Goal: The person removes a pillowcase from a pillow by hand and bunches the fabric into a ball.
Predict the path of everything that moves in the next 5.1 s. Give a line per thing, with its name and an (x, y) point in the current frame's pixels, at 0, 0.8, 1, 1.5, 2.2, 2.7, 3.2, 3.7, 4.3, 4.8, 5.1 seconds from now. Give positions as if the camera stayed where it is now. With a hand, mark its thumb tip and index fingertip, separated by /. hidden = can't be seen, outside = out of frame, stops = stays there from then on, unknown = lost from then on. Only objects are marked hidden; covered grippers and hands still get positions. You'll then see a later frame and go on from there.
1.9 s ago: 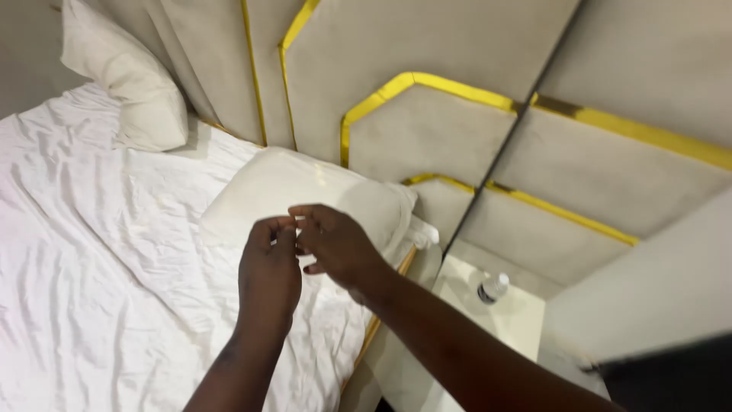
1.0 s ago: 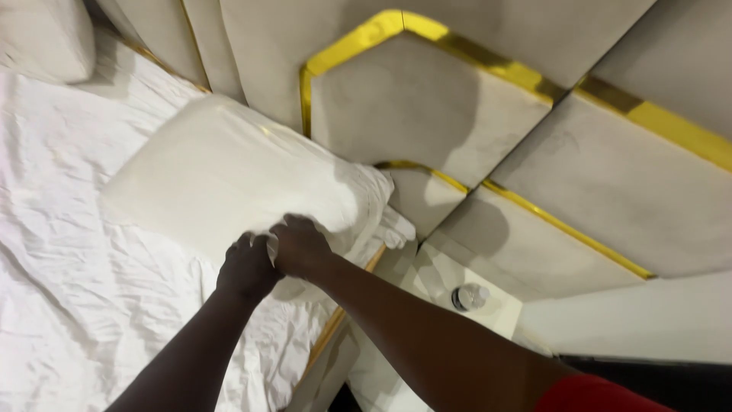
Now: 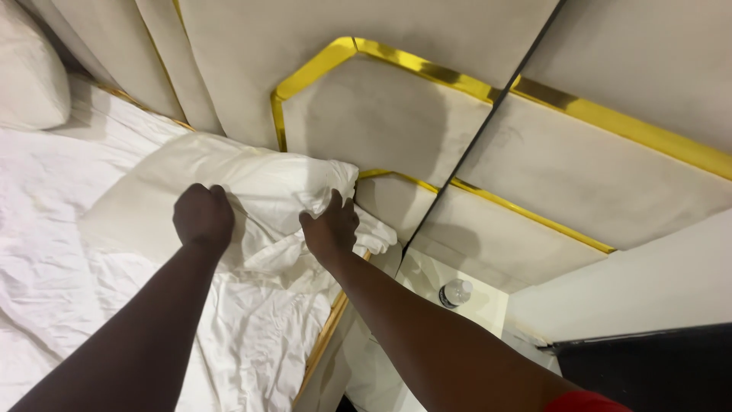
white pillow: (234, 206) (47, 259) outside outside outside outside outside outside outside outside outside
white pillowcase: (229, 208) (74, 302) outside outside outside outside outside outside outside outside outside
left hand: (216, 187)/(213, 204) outside outside outside outside outside outside outside outside outside outside
right hand: (301, 216)/(336, 191) outside/(66, 145) outside outside outside outside outside outside outside outside outside

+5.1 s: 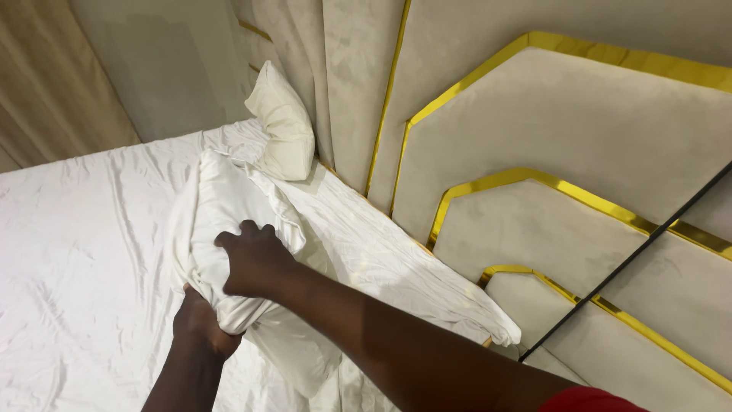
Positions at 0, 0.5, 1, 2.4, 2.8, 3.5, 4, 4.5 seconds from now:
white pillow: (242, 240) (243, 236) (252, 258) (321, 316) (312, 312) (300, 303) (276, 329) (280, 341)
white pillowcase: (274, 315) (276, 314) (275, 335) (312, 361) (298, 365) (287, 361) (286, 336) (292, 330)
left hand: (190, 284)/(227, 267) (218, 285)/(230, 299) (221, 298)/(189, 321) (258, 245)/(266, 259) (234, 220)/(250, 251) (226, 224)/(224, 218) (218, 242)/(216, 240) (193, 305)/(203, 286)
right hand: (232, 289)/(220, 242) (248, 255)/(236, 248) (269, 280)/(251, 274) (287, 258)/(275, 234) (287, 231)/(276, 212) (275, 233)/(270, 208) (240, 251)/(231, 234) (265, 249)/(260, 239)

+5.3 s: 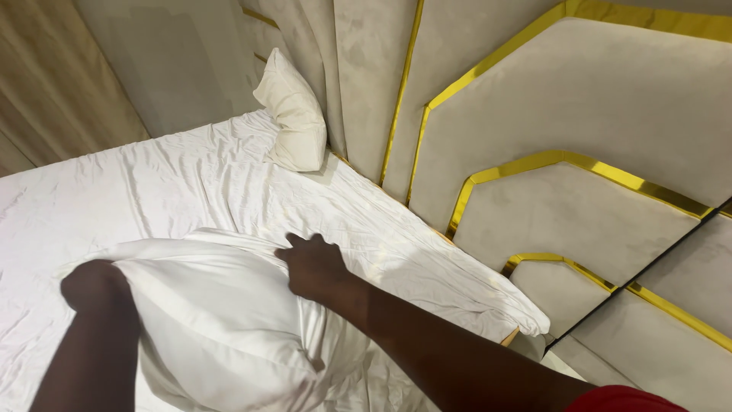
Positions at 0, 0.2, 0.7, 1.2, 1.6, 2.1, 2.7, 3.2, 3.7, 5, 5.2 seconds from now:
white pillow: (229, 326) (220, 323) (261, 313) (257, 265) (271, 253) (269, 239) (268, 244) (277, 242) (304, 237) (291, 186) (282, 174)
white pillowcase: (303, 320) (301, 324) (291, 323) (305, 316) (304, 308) (305, 291) (303, 303) (311, 298) (316, 298) (312, 293) (308, 288)
left hand: (109, 273)/(110, 272) (113, 260)/(111, 256) (230, 209)/(193, 211) (304, 331)/(316, 277) (288, 216)/(291, 216) (302, 182)/(294, 181) (296, 178)/(285, 176) (317, 193)/(295, 172) (266, 217)/(265, 201) (229, 191)/(235, 184) (235, 211)/(227, 194)
right hand: (299, 277)/(277, 253) (289, 288)/(274, 261) (287, 253)/(280, 248) (310, 226)/(304, 212) (279, 218)/(286, 196) (321, 242)/(329, 196) (335, 263)/(339, 227) (294, 226)/(307, 164) (324, 232)/(337, 198) (261, 153)/(262, 118) (257, 139)/(260, 107)

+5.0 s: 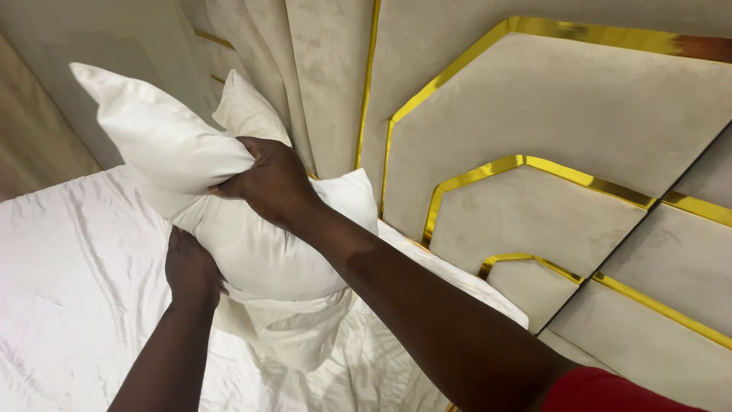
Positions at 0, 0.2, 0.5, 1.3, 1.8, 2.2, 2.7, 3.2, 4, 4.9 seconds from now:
white pillow: (252, 217) (242, 205) (261, 208) (230, 200) (215, 194) (246, 239) (260, 262) (275, 311) (273, 219) (252, 196)
white pillowcase: (286, 326) (282, 319) (262, 318) (166, 286) (174, 308) (259, 347) (271, 350) (274, 375) (254, 334) (176, 212)
left hand: (184, 229)/(191, 219) (195, 247)/(184, 230) (213, 240)/(203, 225) (224, 282)/(178, 284) (196, 295)/(119, 286) (194, 280)/(179, 231) (184, 294)/(176, 286) (187, 307)/(177, 283) (229, 314)/(203, 277) (236, 283)/(183, 269)
right hand: (213, 191)/(212, 153) (206, 177)/(208, 142) (252, 136)/(275, 122) (245, 124)/(249, 128) (247, 104)/(235, 116) (272, 145)/(264, 155) (215, 226)/(215, 181) (241, 312)/(232, 272) (246, 151)/(259, 130) (257, 98)/(277, 98)

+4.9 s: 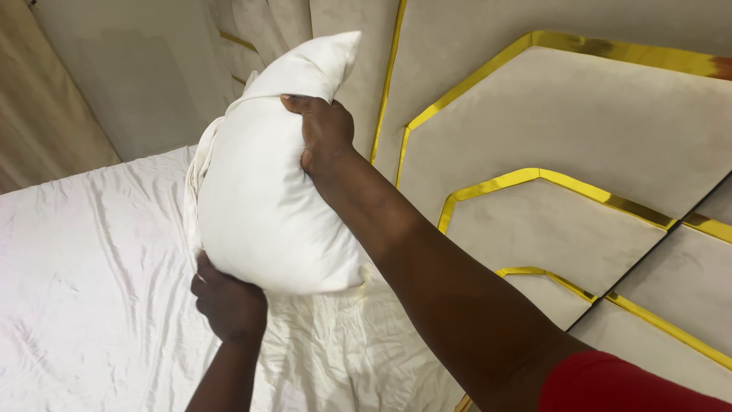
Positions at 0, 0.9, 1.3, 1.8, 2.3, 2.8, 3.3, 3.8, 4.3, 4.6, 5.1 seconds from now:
white pillow: (272, 189) (272, 203) (277, 215) (272, 245) (240, 244) (275, 244) (258, 251) (250, 252) (267, 259) (271, 257) (288, 262)
white pillowcase: (200, 200) (190, 221) (173, 203) (154, 229) (200, 192) (273, 206) (252, 207) (244, 202) (261, 211) (259, 212) (284, 246)
left hand: (250, 271)/(202, 254) (207, 264)/(239, 260) (178, 245)/(213, 221) (178, 253)/(196, 232) (187, 260)/(189, 255) (206, 248)/(216, 241) (201, 253)/(218, 251) (193, 251)/(203, 246) (202, 264)/(212, 258) (194, 229)/(230, 237) (230, 242)/(234, 244)
right hand: (285, 97)/(301, 98) (285, 108)/(295, 96) (310, 144)/(309, 129) (352, 207)/(352, 190) (343, 277)/(360, 258) (355, 261)/(348, 278) (359, 257)/(348, 264) (350, 242)/(343, 248) (357, 247)/(351, 248) (364, 235)/(356, 238) (341, 236)/(335, 246)

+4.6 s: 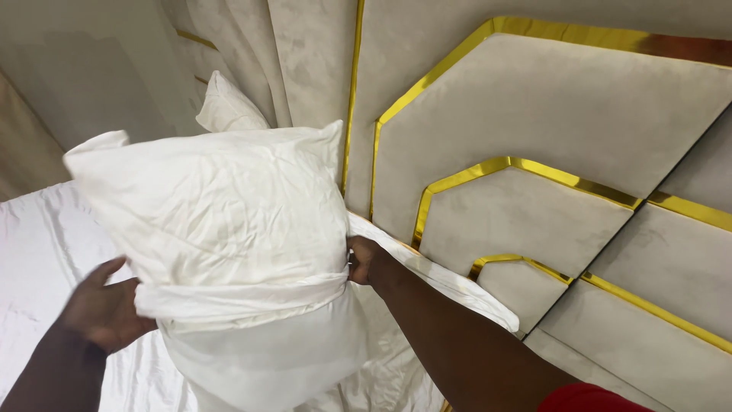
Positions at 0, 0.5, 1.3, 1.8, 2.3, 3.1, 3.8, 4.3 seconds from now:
white pillow: (240, 275) (260, 277) (259, 277) (263, 281) (260, 295) (276, 316) (282, 301) (280, 326)
white pillowcase: (223, 227) (255, 260) (259, 268) (263, 276) (258, 284) (270, 307) (276, 293) (276, 315)
left hand: (137, 260)/(184, 263) (193, 262)/(199, 262) (204, 287)/(217, 282) (182, 270)/(176, 265) (196, 253)/(187, 239) (193, 238)/(182, 229) (246, 236)/(250, 251) (219, 261)/(201, 242)
right hand: (340, 242)/(333, 244) (316, 244)/(312, 254) (327, 256)/(330, 255) (309, 239)/(317, 230) (312, 230)/(318, 223) (249, 289)/(266, 240) (298, 233)/(307, 233) (261, 268)/(268, 230)

